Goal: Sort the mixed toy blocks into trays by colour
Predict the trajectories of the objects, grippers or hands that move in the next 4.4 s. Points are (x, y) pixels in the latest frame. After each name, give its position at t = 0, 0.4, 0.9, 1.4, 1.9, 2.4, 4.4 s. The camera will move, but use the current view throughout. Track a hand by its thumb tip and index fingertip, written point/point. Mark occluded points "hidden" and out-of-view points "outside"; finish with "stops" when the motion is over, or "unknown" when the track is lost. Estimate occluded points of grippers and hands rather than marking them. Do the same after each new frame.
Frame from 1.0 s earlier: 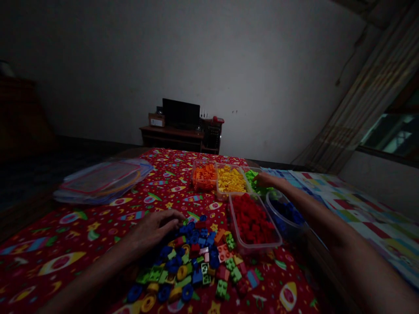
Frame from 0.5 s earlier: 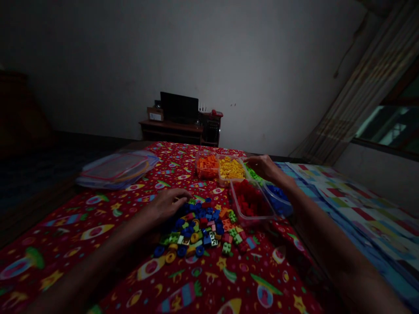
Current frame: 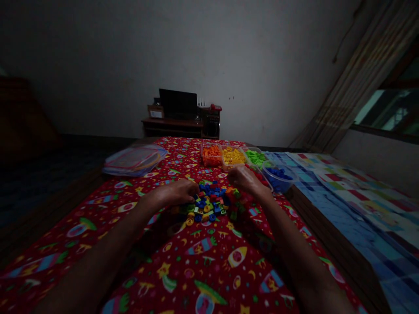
left hand: (191, 201)/(197, 197) (192, 203)/(194, 204) (195, 206)/(201, 201) (208, 186)/(211, 175) (213, 180)/(211, 176) (199, 172)/(201, 172) (200, 193)/(200, 191)
right hand: (235, 180)/(232, 184) (232, 196)/(229, 197) (233, 191)/(225, 189) (214, 183)/(207, 178) (213, 185)/(210, 180) unknown

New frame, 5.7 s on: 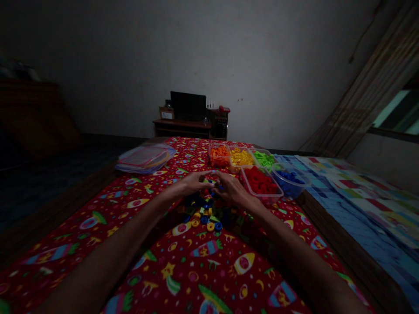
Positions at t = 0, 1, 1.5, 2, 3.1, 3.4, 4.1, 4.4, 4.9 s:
green toy blocks: hidden hidden hidden hidden (204, 212) (201, 207) (202, 197) (215, 185) (234, 169)
left hand: (213, 186)/(215, 174) (208, 176)/(210, 175) (193, 180)/(195, 181) (190, 211)/(194, 211) (204, 216)/(206, 211) (204, 213)/(207, 207) (206, 201)/(207, 190) (207, 204)/(204, 187) (206, 193)/(206, 185)
right hand: (215, 190)/(209, 179) (263, 149)/(263, 148) (220, 194)/(219, 199) (207, 214)/(206, 204) (220, 205)/(214, 204) (219, 205)/(215, 204) (209, 206)/(200, 194) (207, 212)/(199, 201) (233, 177)/(230, 169)

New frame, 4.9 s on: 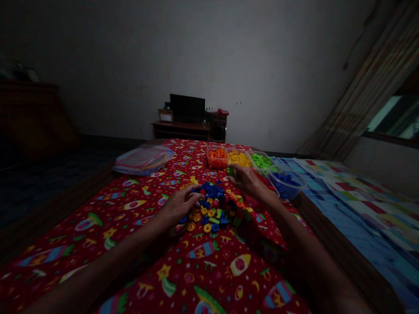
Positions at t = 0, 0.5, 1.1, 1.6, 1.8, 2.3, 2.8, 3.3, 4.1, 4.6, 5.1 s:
green toy blocks: hidden hidden hidden hidden hidden hidden (203, 195) (206, 193) (211, 191) (231, 176) (249, 163)
left hand: (203, 194)/(203, 187) (193, 193)/(197, 191) (202, 198)/(205, 199) (207, 204)/(206, 204) (208, 215)/(211, 217) (210, 220)/(210, 223) (204, 196)/(201, 202) (205, 192)/(195, 201) (209, 192)/(204, 195) (210, 191)/(207, 188) (199, 180)/(199, 189)
right hand: (230, 179)/(227, 171) (247, 158)/(247, 154) (213, 212)/(213, 212) (214, 213)/(214, 209) (216, 211)/(217, 209) (224, 197)/(223, 200) (221, 199)/(218, 201) (218, 201)/(211, 198) (205, 197)/(206, 194) (201, 202)/(203, 201) (244, 167)/(248, 171)

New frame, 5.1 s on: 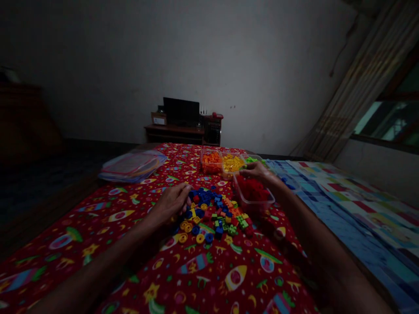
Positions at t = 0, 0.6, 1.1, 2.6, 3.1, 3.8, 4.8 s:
yellow toy block: hidden hidden hidden (178, 192) (178, 192) (183, 198) (192, 195)
left hand: (192, 187)/(192, 197) (190, 191)/(194, 192) (184, 194)/(186, 190) (181, 195)/(176, 197) (179, 194)/(175, 195) (186, 196)/(183, 196) (196, 196)/(190, 194)
right hand: (238, 172)/(243, 176) (249, 155)/(247, 156) (208, 196)/(201, 198) (205, 201)/(198, 199) (207, 205)/(207, 203) (199, 206)/(201, 207) (195, 203)/(195, 202)

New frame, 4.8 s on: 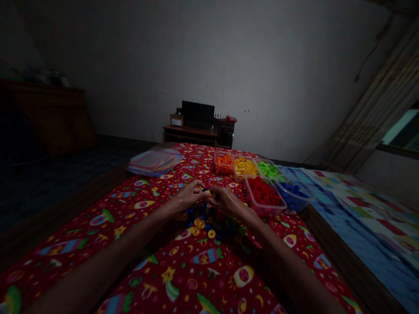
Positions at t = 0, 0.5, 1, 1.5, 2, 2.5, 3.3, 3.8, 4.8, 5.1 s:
yellow toy block: (207, 193) (224, 174) hidden hidden hidden hidden hidden hidden hidden hidden
yellow toy block: (201, 186) (201, 186) (201, 186) (196, 188) (236, 158) hidden hidden hidden hidden hidden
blue toy blocks: hidden hidden hidden hidden hidden hidden hidden hidden (208, 195) (246, 169)
left hand: (211, 194)/(205, 191) (203, 186)/(201, 185) (190, 187)/(193, 187) (187, 193)/(191, 193) (187, 192)/(190, 194) (189, 192)/(192, 195) (200, 200)/(200, 201) (190, 204)/(192, 197) (207, 195)/(202, 204) (202, 199)/(204, 195)
right hand: (209, 200)/(208, 200) (224, 179)/(226, 181) (229, 160)/(228, 163) (195, 192)/(197, 191) (237, 158)/(235, 159) (223, 190)/(222, 195) (242, 176)/(237, 175) (250, 177)/(245, 178) (209, 201)/(202, 193) (245, 173)/(241, 166)

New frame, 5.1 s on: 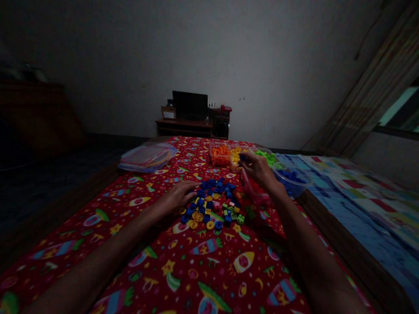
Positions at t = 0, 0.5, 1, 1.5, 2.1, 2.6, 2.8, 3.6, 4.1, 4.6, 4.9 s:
blue toy blocks: hidden hidden hidden (205, 185) (249, 156) hidden hidden hidden hidden hidden hidden
blue toy blocks: hidden hidden hidden hidden hidden hidden hidden (204, 187) (231, 167) hidden hidden
left hand: (199, 192)/(201, 187) (198, 193)/(201, 190) (202, 185)/(203, 183) (205, 181)/(203, 181) (200, 181)/(199, 180) (200, 205)/(205, 201) (198, 199)/(200, 198) (201, 193)/(203, 186) (204, 184)/(204, 184) (184, 213)/(191, 194) (190, 216)/(198, 194)
right hand: (241, 162)/(237, 156) (289, 157)/(286, 154) (219, 178)/(212, 172) (210, 188)/(205, 188) (248, 158)/(244, 157) (283, 161)/(282, 158) (260, 160)/(255, 160) (209, 194)/(203, 187) (232, 175)/(227, 169) (282, 159)/(282, 154) (255, 194)/(255, 196)

